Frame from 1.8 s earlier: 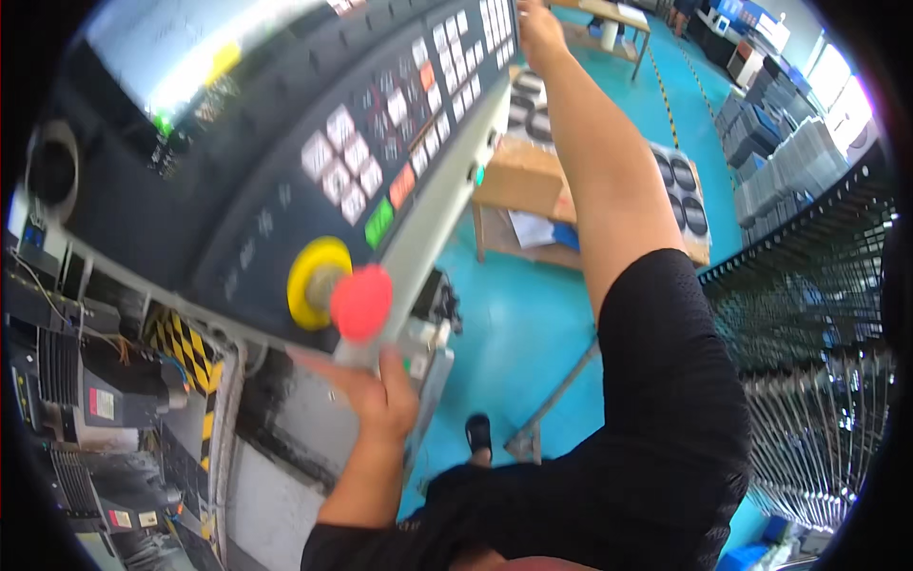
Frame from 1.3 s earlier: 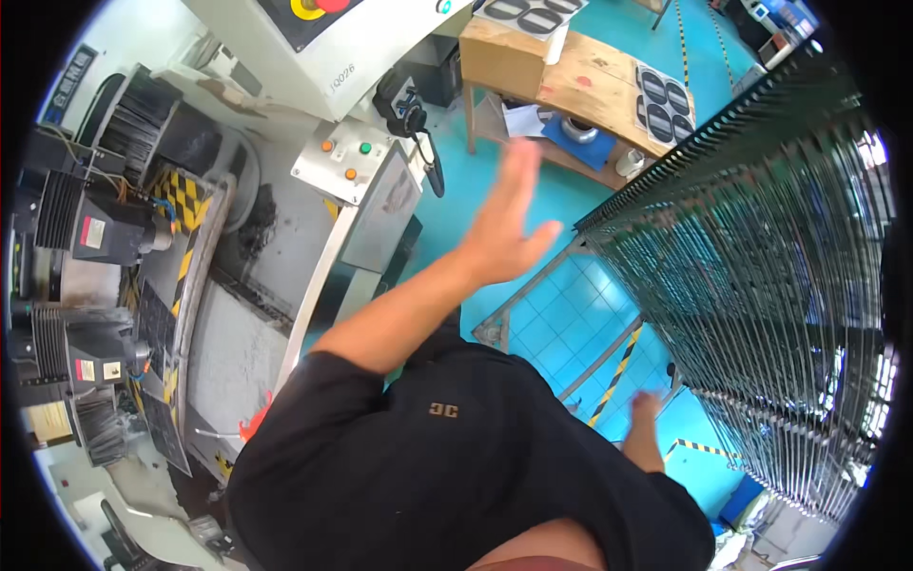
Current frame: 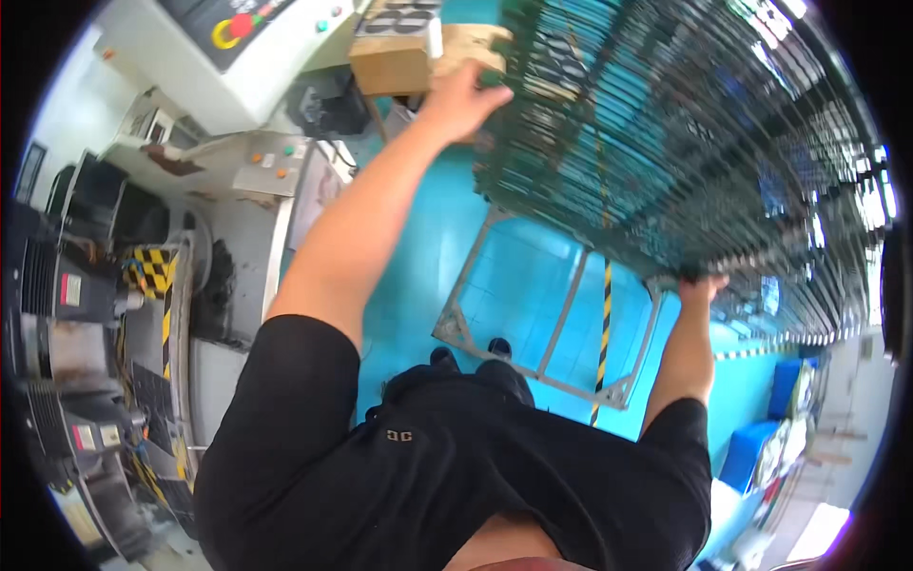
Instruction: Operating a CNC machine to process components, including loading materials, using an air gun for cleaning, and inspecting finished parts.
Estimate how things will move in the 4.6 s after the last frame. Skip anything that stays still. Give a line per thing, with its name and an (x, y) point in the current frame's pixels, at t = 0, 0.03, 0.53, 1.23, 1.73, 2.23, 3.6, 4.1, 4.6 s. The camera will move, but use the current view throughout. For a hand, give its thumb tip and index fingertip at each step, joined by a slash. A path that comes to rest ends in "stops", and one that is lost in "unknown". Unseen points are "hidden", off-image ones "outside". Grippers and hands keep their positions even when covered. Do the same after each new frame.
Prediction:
green wire drying rack on wheels: (671, 150) (671, 156) (646, 215) (598, 174) (548, 124) (543, 111) (558, 76) (516, 97) (516, 97)
left hand: (506, 95)/(490, 77) (507, 93)/(492, 75) (413, 88)/(400, 70) (365, 104)/(334, 94) (333, 98)/(307, 95) (358, 77)/(335, 74) (357, 69)/(332, 64) (471, 519)/(462, 521) (545, 489)/(538, 486)
right hand: (727, 273)/(707, 259) (729, 273)/(708, 259) (706, 259)/(680, 254) (690, 240)/(661, 237) (663, 204)/(632, 203) (654, 172)/(624, 176) (635, 144)/(606, 153) (574, 282)/(574, 292) (416, 284)/(408, 259)

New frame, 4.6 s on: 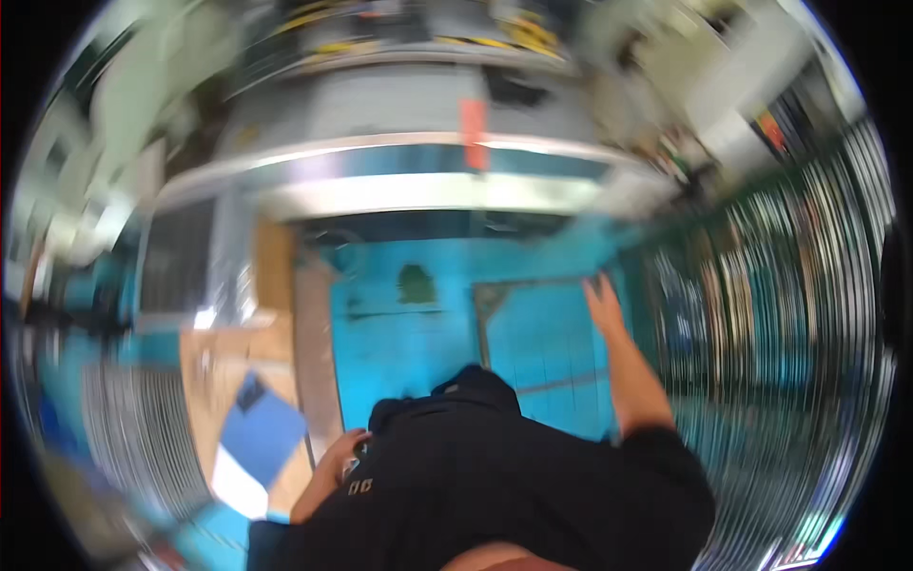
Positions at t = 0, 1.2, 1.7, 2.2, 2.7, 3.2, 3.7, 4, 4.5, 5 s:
green wire drying rack on wheels: (756, 350) (756, 350) (792, 342) (782, 289) (785, 284) (772, 304) (769, 306) (717, 275) (473, 466) (473, 466)
left hand: (368, 437)/(368, 429) (348, 140)/(342, 134) (359, 138)/(354, 145) (359, 132)/(351, 149) (357, 135)/(353, 152) (405, 126)/(398, 129) (404, 121)/(394, 127) (405, 129)/(392, 135) (406, 115)/(400, 125) (407, 116)/(399, 124)
right hand: (586, 283)/(600, 272) (695, 191)/(714, 198) (743, 207)/(744, 213) (748, 226)/(751, 231) (759, 250)/(764, 260) (755, 232)/(759, 239) (761, 250)/(764, 256) (745, 215)/(751, 207) (671, 112)/(669, 102) (594, 119)/(591, 111)

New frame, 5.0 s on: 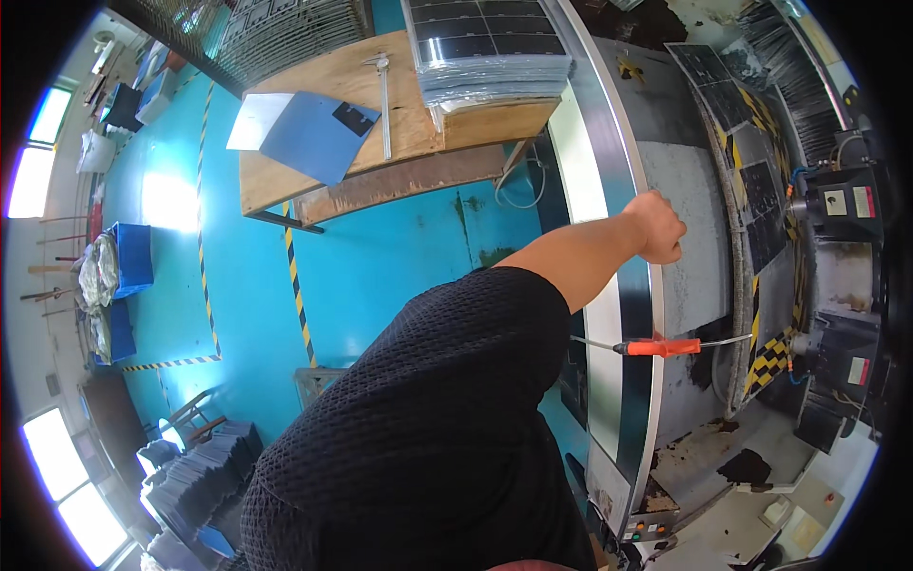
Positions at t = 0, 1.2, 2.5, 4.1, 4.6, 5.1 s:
orange air gun: (662, 347) (662, 347) (662, 347) (658, 324) (585, 285) (641, 305)
left hand: (674, 247)/(664, 237) (597, 224)/(612, 208) (617, 294)/(659, 265) (631, 333)/(655, 304) (576, 316)/(591, 292) (527, 58)/(538, 59)

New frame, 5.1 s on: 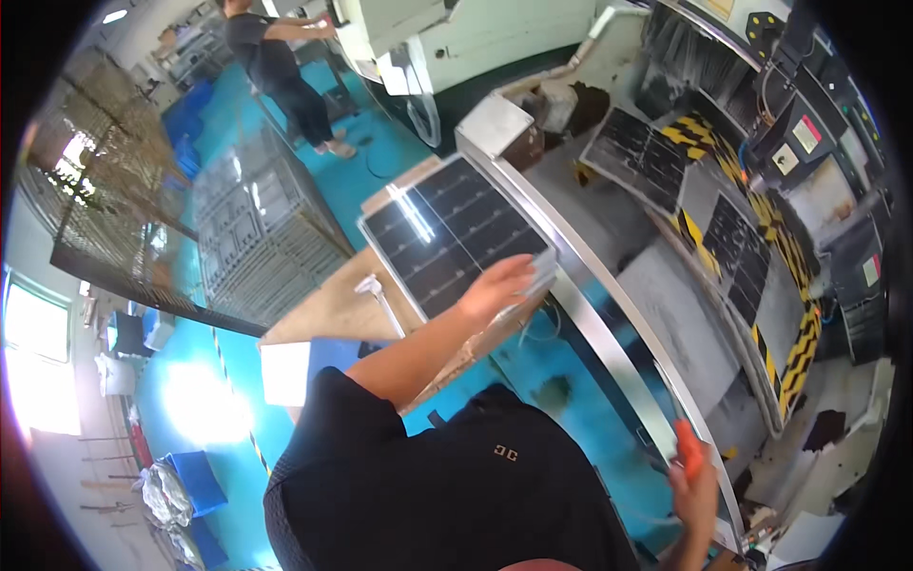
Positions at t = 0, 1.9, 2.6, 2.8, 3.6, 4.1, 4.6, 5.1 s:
orange air gun: (689, 450) (466, 547) (694, 384) (717, 398) (712, 419) (716, 443) (707, 475) (705, 495)
black panel sheet with clear border: (638, 157) (638, 157) (594, 183) (589, 187) (612, 179) (673, 205) (695, 292) (716, 288)
left hand: (528, 281)/(531, 262) (409, 400)/(411, 401) (538, 166)/(532, 161) (536, 168)/(529, 168) (576, 142)/(578, 140) (636, 167)/(639, 167) (654, 279)/(639, 266) (699, 256)/(698, 259)
right hand: (675, 470)/(688, 444) (460, 567)/(489, 564) (678, 413)/(701, 428) (702, 420)/(717, 434) (696, 437)/(702, 456) (699, 458)/(700, 477) (690, 486)/(685, 503) (691, 504)/(686, 513)

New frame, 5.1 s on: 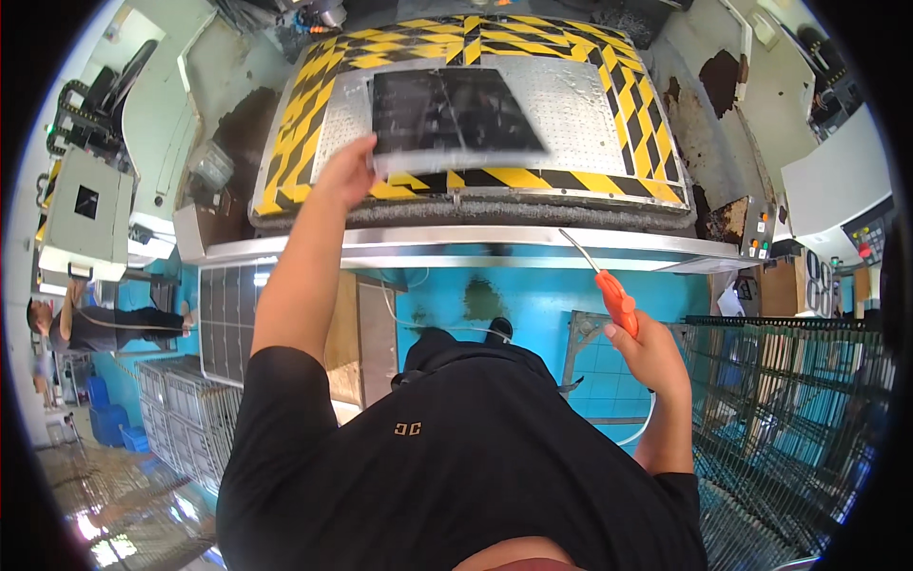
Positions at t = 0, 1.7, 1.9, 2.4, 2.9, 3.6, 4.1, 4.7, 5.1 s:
orange air gun: (616, 303) (645, 440) (631, 434) (582, 427) (517, 422) (637, 367) (501, 343) (631, 361) (549, 386)
black panel sheet with clear border: (454, 117) (409, 368) (383, 352) (375, 347) stops
left hand: (371, 136)/(377, 137) (405, 415)/(402, 410) (382, 397)/(388, 396) (432, 411)/(420, 412) (305, 339)/(308, 322) (292, 286)/(301, 272) (334, 248)/(337, 245) (401, 260)/(395, 249) (464, 315)/(467, 312)
right hand: (608, 327)/(624, 331) (640, 447)/(646, 457) (625, 443)/(632, 450) (586, 442)/(599, 431) (518, 458)/(530, 426) (599, 372)/(610, 352) (490, 369)/(517, 365) (614, 378)/(619, 367) (545, 405)/(567, 392)

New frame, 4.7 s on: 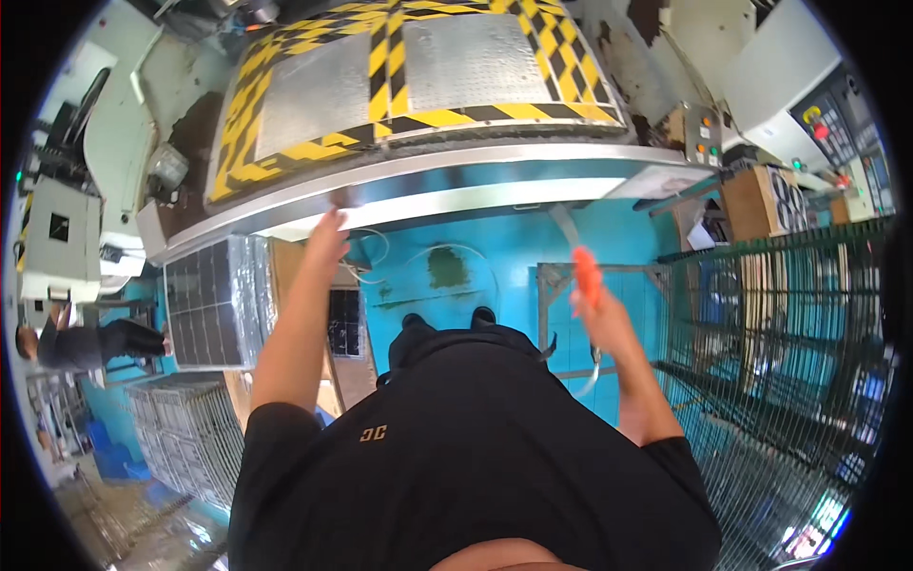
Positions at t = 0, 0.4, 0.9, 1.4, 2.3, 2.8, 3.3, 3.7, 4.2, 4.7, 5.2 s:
orange air gun: (586, 277) (498, 309) (438, 135) (264, 129) (580, 92) (426, 100) (332, 93) (347, 73) (413, 101) (440, 80) (303, 109)
left hand: (342, 215)/(337, 210) (408, 259)/(411, 256) (275, 229)/(270, 206) (256, 223)/(248, 197) (250, 225)/(246, 198) (265, 199)/(262, 182) (266, 191)/(261, 181) (260, 201)/(254, 189) (264, 197)/(259, 188) (261, 198)/(255, 189) (268, 190)/(262, 184)
right hand: (569, 295)/(575, 287) (495, 328)/(520, 315) (437, 163)/(454, 139) (275, 135)/(291, 116) (580, 110)/(600, 109) (418, 118)/(441, 111) (330, 106)/(349, 101) (353, 85)/(367, 82) (414, 117)/(437, 109) (418, 113)/(436, 106) (311, 101)/(333, 96)

